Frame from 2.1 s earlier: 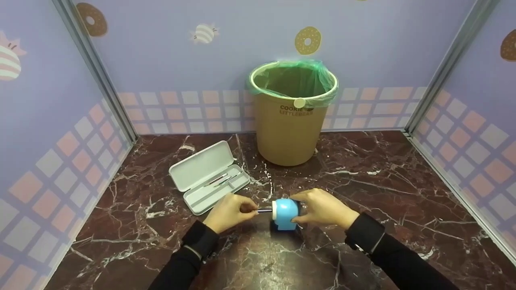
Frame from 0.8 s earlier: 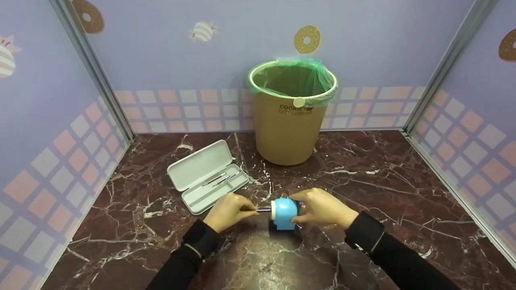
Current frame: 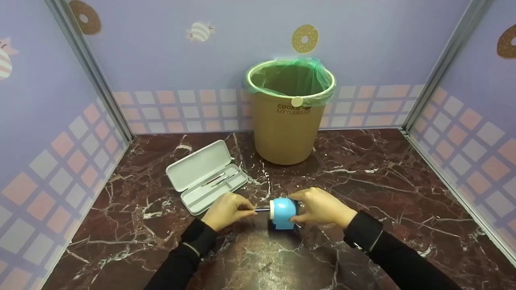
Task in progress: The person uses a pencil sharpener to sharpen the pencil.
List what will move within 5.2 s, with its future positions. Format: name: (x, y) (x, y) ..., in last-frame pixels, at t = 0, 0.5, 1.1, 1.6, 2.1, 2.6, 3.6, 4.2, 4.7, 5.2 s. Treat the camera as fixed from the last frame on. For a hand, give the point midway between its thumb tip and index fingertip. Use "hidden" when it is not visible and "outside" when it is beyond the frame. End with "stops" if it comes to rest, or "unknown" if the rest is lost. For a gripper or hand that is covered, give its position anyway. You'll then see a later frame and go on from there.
dark blue pencil: (262, 210) (262, 210) (261, 210) (254, 208) (247, 206) (266, 193) (283, 183) (285, 184) (285, 185) (278, 185)
right hand: (285, 207) (285, 207) (285, 207) (287, 206) (285, 207) (285, 206) (288, 194) (284, 186) (282, 186) (276, 186)

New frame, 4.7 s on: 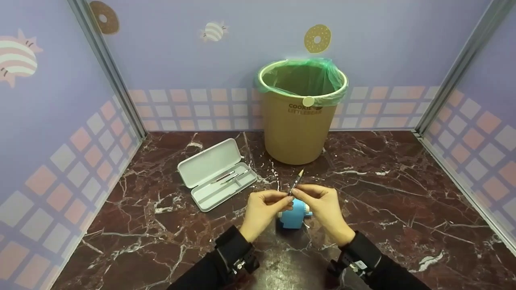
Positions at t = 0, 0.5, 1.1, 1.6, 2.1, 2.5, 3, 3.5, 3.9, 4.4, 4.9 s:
dark blue pencil: (294, 184) (287, 185) (288, 189) (286, 187) (265, 169) (242, 168) (221, 171) (213, 182) (214, 184) stops
left hand: (289, 194) (279, 198) (213, 194) (200, 197) stops
right hand: (292, 186) (285, 186) (284, 190) (282, 187) (262, 171) (246, 168) (229, 164) (218, 177) stops

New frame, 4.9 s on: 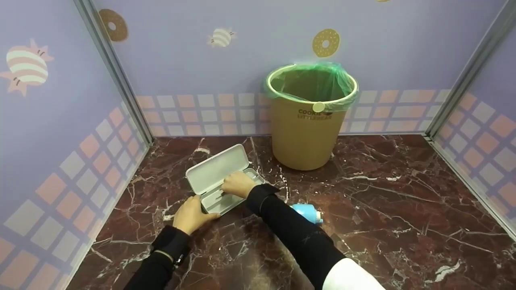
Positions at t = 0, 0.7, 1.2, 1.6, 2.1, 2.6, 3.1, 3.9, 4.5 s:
blue crank pencil sharpener: (303, 216) (303, 216) (303, 216) (303, 216) (303, 216) (308, 223) (308, 225) (312, 210) (312, 208)
left hand: (208, 205) (208, 205) (208, 205) (208, 205) (208, 205) (208, 202) (216, 201) (290, 210) (298, 208)
right hand: (226, 188) (233, 177) (251, 183) (277, 191) (301, 207) (301, 211) (301, 211) (308, 196) (308, 195)

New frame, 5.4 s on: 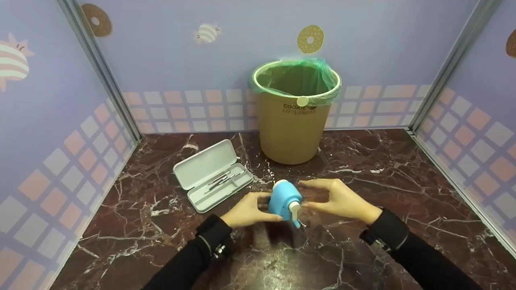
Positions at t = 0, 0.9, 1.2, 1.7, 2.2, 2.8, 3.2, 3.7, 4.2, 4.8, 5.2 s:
blue crank pencil sharpener: (285, 201) (299, 229) (298, 229) (299, 217) (297, 218) stops
left hand: (279, 204) (288, 228) (285, 226) (283, 205) (288, 210) (291, 217) stops
right hand: (300, 191) (299, 218) (301, 218) (301, 211) (297, 213) (293, 214) (297, 216) (298, 221) (297, 221) (299, 223) (301, 223)

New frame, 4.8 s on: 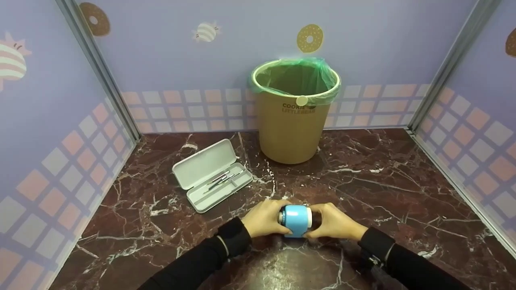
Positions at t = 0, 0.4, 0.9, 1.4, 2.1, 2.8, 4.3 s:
clear plastic shavings drawer: hidden hidden hidden (319, 227) (331, 212) (344, 109) (304, 82)
right hand: (298, 223) (301, 223) (301, 222) (314, 220) (333, 204) (346, 108) (301, 72)

